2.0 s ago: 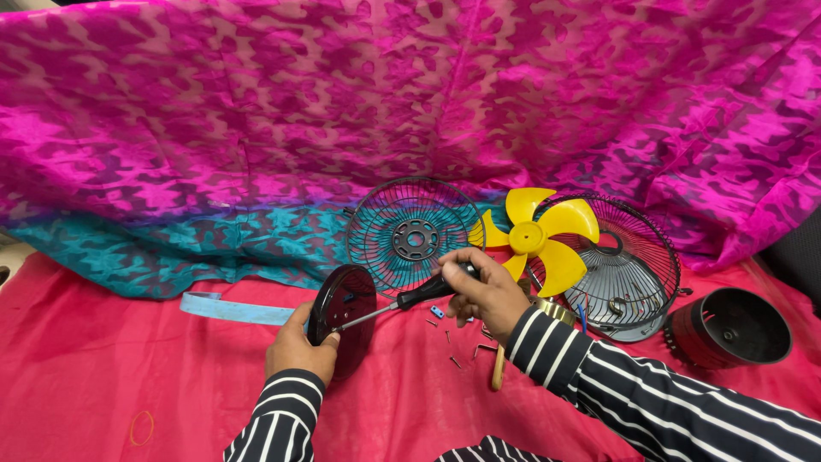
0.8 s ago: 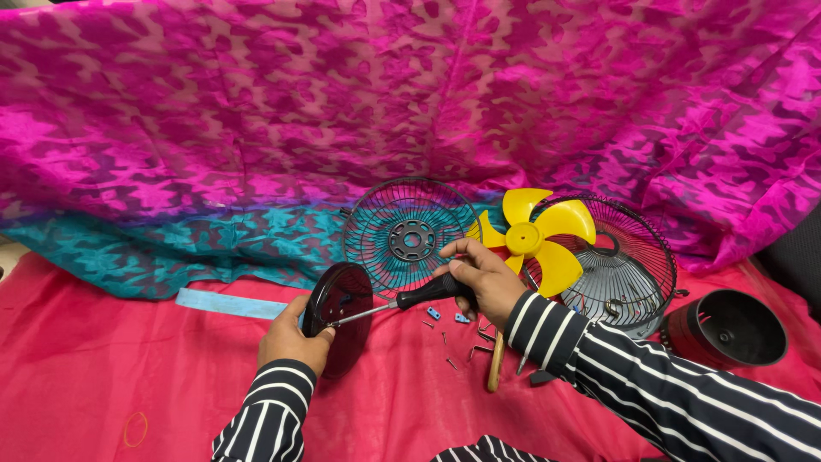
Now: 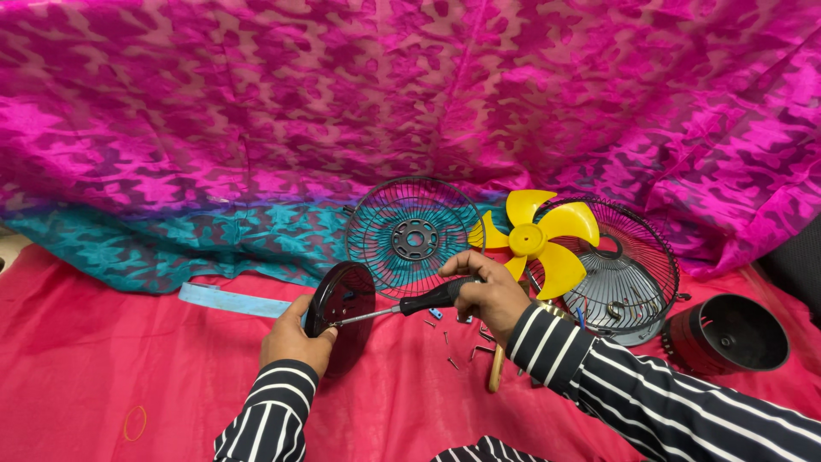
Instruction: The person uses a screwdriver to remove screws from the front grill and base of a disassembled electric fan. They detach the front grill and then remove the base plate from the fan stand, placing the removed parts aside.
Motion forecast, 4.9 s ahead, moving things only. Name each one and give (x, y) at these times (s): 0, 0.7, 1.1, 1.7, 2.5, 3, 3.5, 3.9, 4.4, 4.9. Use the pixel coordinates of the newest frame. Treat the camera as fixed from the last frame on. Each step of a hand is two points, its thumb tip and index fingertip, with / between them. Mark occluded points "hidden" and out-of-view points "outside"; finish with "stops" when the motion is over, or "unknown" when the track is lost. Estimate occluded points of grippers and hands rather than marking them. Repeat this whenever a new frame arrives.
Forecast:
black-handled screwdriver: (408, 307) (411, 309) (413, 305) (405, 303) (407, 309) (406, 315) (458, 270) (416, 292) (389, 294) (396, 295)
round black base plate with pale underside: (343, 317) (342, 317) (344, 318) (343, 318) (342, 315) (341, 314) (338, 312) (360, 296) (363, 294) (346, 302)
curved light blue fan stand: (246, 305) (248, 303) (250, 303) (247, 305) (246, 305) (242, 315) (240, 310) (255, 300) (260, 286) (244, 297)
left hand: (334, 329)/(319, 299) (334, 329)/(320, 301) (335, 332)/(319, 299) (333, 332)/(318, 300) (335, 329)/(321, 305) (337, 336)/(318, 309) (335, 323)/(314, 301) (367, 309)/(345, 286) (366, 314)/(351, 287) (341, 319)/(329, 290)
right hand: (455, 286)/(447, 268) (463, 294)/(446, 278) (472, 271)/(460, 277) (451, 283)/(442, 260) (448, 269)/(445, 280) (438, 288)/(436, 292) (464, 280)/(445, 265) (385, 302)/(393, 319) (366, 306)/(375, 321) (377, 311)/(378, 308)

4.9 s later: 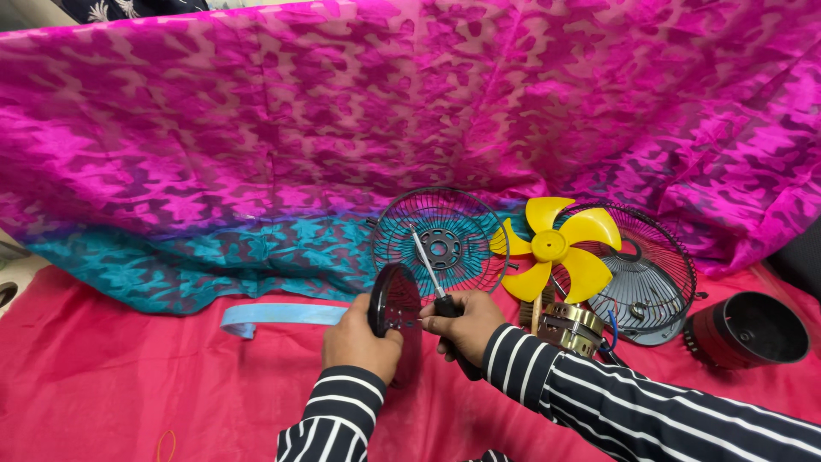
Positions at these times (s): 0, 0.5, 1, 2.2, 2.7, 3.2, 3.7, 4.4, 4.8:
black-handled screwdriver: (444, 303) (502, 306) (496, 309) (435, 322) (398, 333) (398, 331) (399, 333) (393, 310) (411, 297)
round black base plate with pale underside: (396, 313) (382, 324) (393, 313) (322, 307) (321, 315) (319, 320) (318, 326) (311, 320) (315, 313)
curved light blue fan stand: (295, 313) (282, 314) (286, 306) (218, 285) (218, 287) (218, 282) (217, 288) (206, 286) (211, 283)
left hand: (394, 330)/(378, 302) (383, 326)/(365, 305) (389, 312)/(370, 290) (322, 302)/(309, 279) (321, 308)/(310, 290) (321, 315)/(311, 290) (320, 320)/(310, 295) (310, 315)/(299, 286) (315, 307)/(303, 284)
right hand: (426, 320)/(426, 317) (484, 317)/(486, 322) (474, 319)/(474, 320) (442, 326)/(431, 314) (411, 353)/(399, 326) (411, 352)/(396, 321) (413, 353)/(398, 321) (421, 315)/(418, 300) (444, 292)/(452, 286)

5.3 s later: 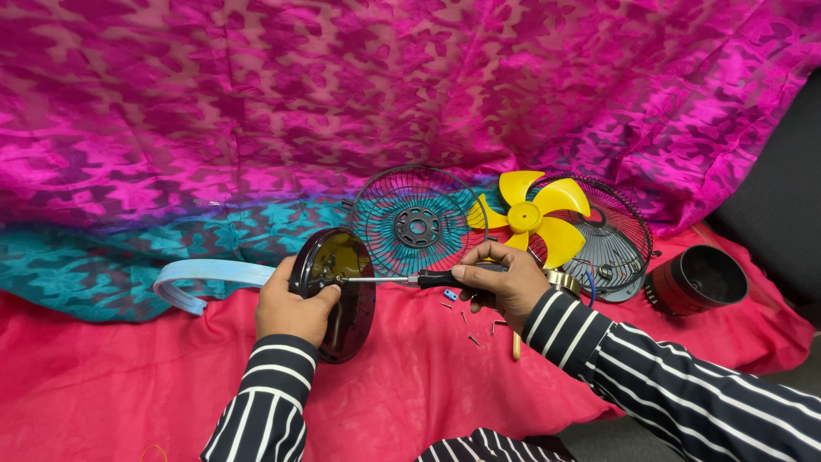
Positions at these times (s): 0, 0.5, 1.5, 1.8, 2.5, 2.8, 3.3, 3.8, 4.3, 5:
round black base plate with pale underside: (335, 295) (337, 298) (342, 317) (337, 306) (338, 309) (339, 314) (339, 316) (340, 312) (335, 313) (340, 308)
curved light blue fan stand: (221, 269) (221, 274) (230, 287) (224, 278) (227, 280) (229, 284) (229, 283) (232, 280) (224, 285) (231, 279)
left hand: (335, 287)/(317, 264) (337, 291)/(319, 267) (342, 309)/(324, 287) (336, 296)/(322, 277) (337, 300)/(323, 279) (340, 307)/(324, 288) (340, 308)/(325, 290) (342, 301)/(322, 281) (338, 302)/(321, 283) (343, 297)/(329, 280)
right hand: (460, 271)/(465, 267) (461, 270)/(466, 268) (466, 269)/(471, 263) (474, 252)/(471, 264) (481, 247)/(467, 249) (487, 238)/(466, 244) (478, 258)/(469, 243) (482, 235)/(459, 246) (484, 245)/(464, 256) (466, 258)/(472, 269)

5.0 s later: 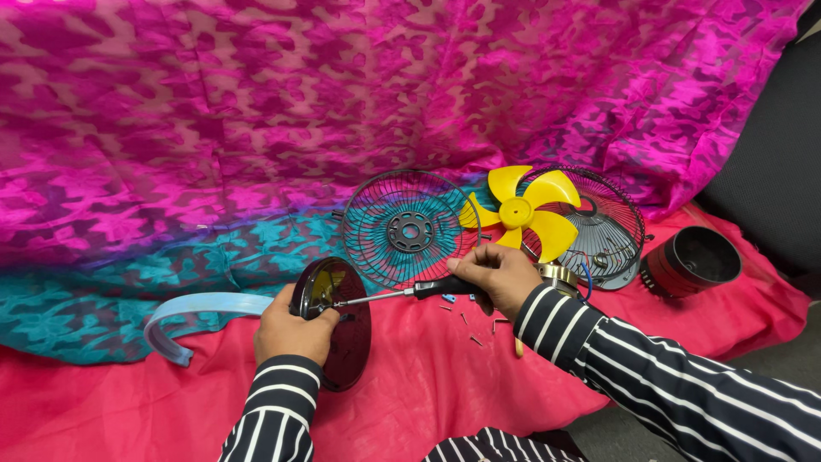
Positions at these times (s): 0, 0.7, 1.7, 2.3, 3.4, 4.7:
black-handled screwdriver: (421, 290) (424, 275) (461, 271) (466, 369) (512, 373) (547, 306)
round black base plate with pale underside: (332, 322) (337, 323) (339, 307) (371, 303) (390, 312) (492, 227)
curved light blue fan stand: (218, 302) (222, 300) (217, 289) (257, 275) (283, 278) (290, 278)
left hand: (334, 311)/(319, 295) (339, 313)/(322, 297) (344, 298)/(323, 280) (379, 306)/(354, 280) (392, 304)/(367, 287) (363, 286)/(328, 260)
right hand: (455, 261)/(462, 272) (487, 259)/(464, 239) (483, 221)/(475, 205) (380, 298)/(387, 301) (437, 301)/(435, 275) (513, 240)/(513, 232)

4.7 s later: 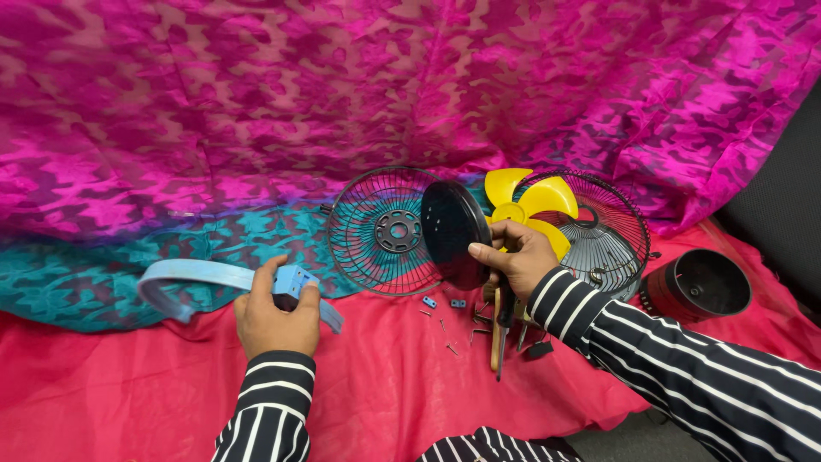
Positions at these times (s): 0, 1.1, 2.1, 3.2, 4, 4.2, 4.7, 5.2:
black-handled screwdriver: (504, 321) hidden (428, 246) (432, 239) (433, 259) (436, 260) stops
round black base plate with pale underside: (455, 235) (432, 256) (397, 225) stops
curved light blue fan stand: (237, 276) (276, 264) (277, 251) (340, 225) (284, 235) (278, 240) (258, 224) (267, 215)
left hand: (313, 288)/(281, 260) (341, 300)/(302, 253) (340, 297)/(300, 260) (411, 288)/(420, 289) (369, 293)/(343, 255) (367, 292)/(337, 257) (361, 280)/(320, 253) (358, 268)/(291, 253)
right hand: (474, 249)/(477, 241) (453, 275)/(451, 261) (449, 278)/(437, 274) (423, 282)/(432, 278) (455, 283)/(454, 267) (467, 283)/(460, 265) (474, 285)/(461, 268) (463, 289)/(459, 272)

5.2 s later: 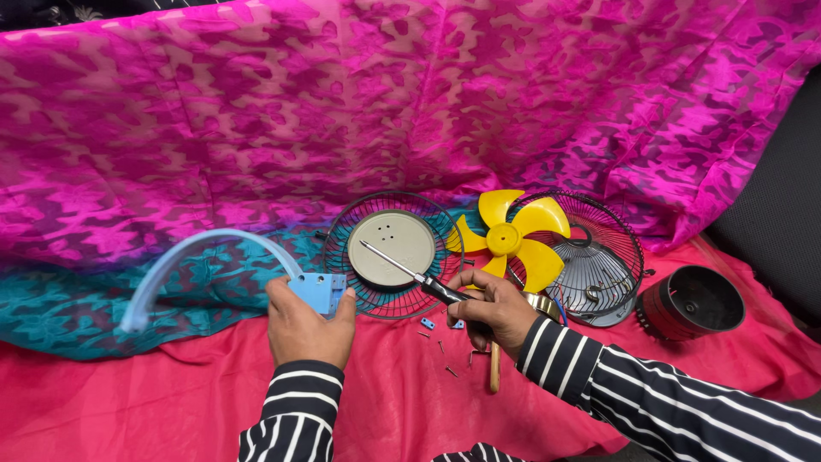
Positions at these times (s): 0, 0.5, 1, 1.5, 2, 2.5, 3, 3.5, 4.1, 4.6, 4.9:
black-handled screwdriver: (430, 285) (456, 249) (426, 283) (418, 318) (413, 312) (407, 299) (411, 286) (405, 285) (377, 313) (326, 304) (303, 316)
curved light blue fan stand: (263, 241) (315, 207) (341, 242) (352, 254) (355, 252) (352, 247) (342, 239) (351, 255) (349, 286) (323, 333) (316, 334)
left hand: (352, 291)/(286, 278) (330, 249)/(285, 227) (287, 275)/(313, 276) (311, 294)/(328, 293) (331, 309)/(319, 300) (328, 303)/(310, 291) (325, 291)/(299, 274) (335, 309)/(304, 288) (351, 340)/(305, 307) (345, 355)/(300, 326) (336, 353)/(305, 333)
right hand: (454, 310)/(451, 293) (480, 276)/(473, 261) (458, 306)/(450, 286) (452, 335)/(441, 317) (447, 328)/(433, 305) (432, 319)/(439, 284) (453, 289)/(464, 270) (431, 286)/(451, 244) (383, 320)/(404, 273) (318, 328)/(309, 261) (312, 329)/(290, 273)

